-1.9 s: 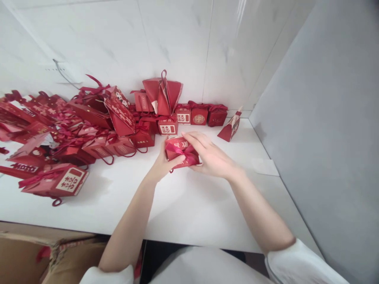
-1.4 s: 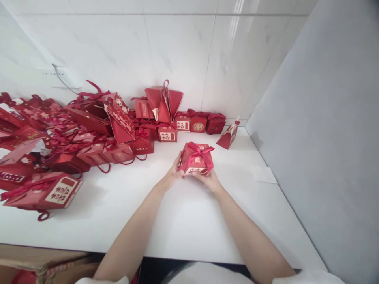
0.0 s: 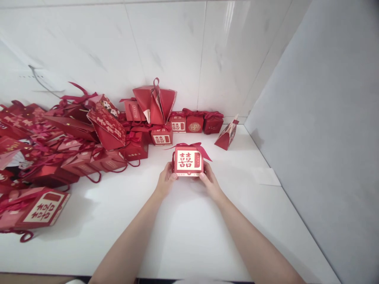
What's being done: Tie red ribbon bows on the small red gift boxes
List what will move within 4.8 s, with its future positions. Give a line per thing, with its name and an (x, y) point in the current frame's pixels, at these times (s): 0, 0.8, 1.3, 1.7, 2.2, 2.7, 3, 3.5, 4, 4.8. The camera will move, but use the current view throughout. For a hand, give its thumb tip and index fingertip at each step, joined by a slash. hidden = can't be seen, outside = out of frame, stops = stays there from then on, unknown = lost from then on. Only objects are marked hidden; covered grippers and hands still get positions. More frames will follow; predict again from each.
red gift box with cream double-happiness label, bow and cord handles: (188, 161) (185, 162) (191, 166) (198, 161) (185, 162) (179, 157) (178, 159) (192, 168) (192, 166) (193, 159)
left hand: (176, 173)/(178, 164) (180, 183)/(173, 156) (180, 170)/(183, 165) (182, 173)/(181, 161) (172, 163)/(181, 163) (166, 163)/(187, 162) (165, 163)/(184, 162) (180, 168)/(194, 175) (181, 168)/(192, 167) (182, 171)/(180, 158)
right hand: (199, 172)/(197, 160) (199, 171)/(197, 161) (205, 170)/(199, 157) (199, 174)/(217, 155) (195, 178)/(200, 161) (199, 176)/(211, 159) (195, 183)/(195, 168) (188, 182)/(210, 159) (189, 181)/(208, 160) (192, 176)/(209, 155)

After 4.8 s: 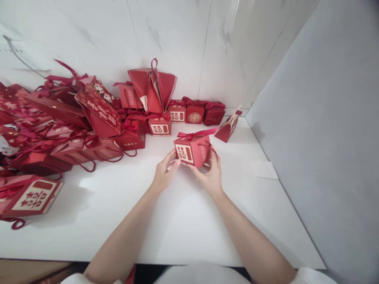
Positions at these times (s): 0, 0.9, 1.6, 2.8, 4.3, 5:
red gift box with cream double-happiness label, bow and cord handles: (192, 150) (181, 152) (186, 156) (182, 174) (182, 155) (178, 157)
left hand: (180, 162)/(177, 148) (165, 155)/(174, 150) (172, 159)/(176, 147) (163, 159)/(162, 169) (136, 145)/(139, 150) (173, 179)/(167, 147)
right hand: (190, 168)/(208, 147) (198, 165)/(197, 151) (195, 167)/(195, 147) (197, 173)/(198, 172) (233, 148)/(220, 150) (209, 154)/(204, 151)

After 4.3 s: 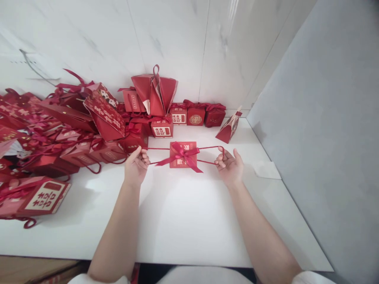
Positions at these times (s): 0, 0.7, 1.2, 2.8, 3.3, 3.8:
left hand: (140, 147)/(143, 151) (176, 179)/(170, 148) (172, 155)/(177, 154) unknown
right hand: (234, 148)/(221, 150) (210, 154)/(206, 151) (199, 164)/(195, 151) unknown

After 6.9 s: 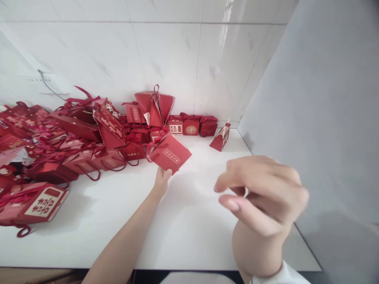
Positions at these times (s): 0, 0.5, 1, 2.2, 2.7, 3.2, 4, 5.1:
red gift box with cream double-happiness label, bow and cord handles: (170, 154) (173, 156) (177, 153) (181, 165) stops
left hand: (170, 168)/(173, 163) (180, 175)/(161, 157) (182, 173)/(163, 158) (165, 158)/(167, 166) (174, 168)/(172, 177) (176, 176)/(175, 182) (158, 164)/(158, 163) (186, 175)/(186, 160)
right hand: (219, 190)/(221, 196) (210, 163)/(204, 158) (193, 158)/(192, 153) (190, 147)/(189, 147) (178, 155)/(181, 149) (180, 150)/(180, 150) (199, 152)/(201, 158) (198, 158)/(193, 158)

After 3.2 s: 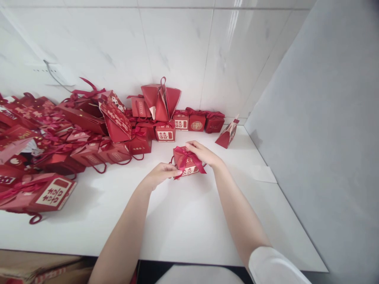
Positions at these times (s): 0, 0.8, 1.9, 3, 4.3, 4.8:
red gift box with cream double-happiness label, bow and cord handles: (188, 161) (187, 163) (189, 162) (189, 162) (189, 162) (197, 161)
left hand: (182, 171)/(180, 177) (164, 159)/(163, 157) (191, 170)/(192, 155) (191, 170)/(192, 156) unknown
right hand: (186, 145)/(186, 145) (205, 148)/(207, 154) (205, 153)/(199, 153) (200, 158)/(197, 150) (210, 156)/(209, 153) (243, 148)/(235, 145)

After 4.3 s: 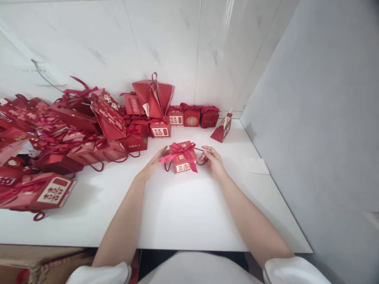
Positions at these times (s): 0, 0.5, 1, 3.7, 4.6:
right hand: (204, 151)/(202, 149) (235, 143)/(227, 139) (228, 143)/(221, 145) (209, 158)/(210, 159) (203, 119)/(208, 111)

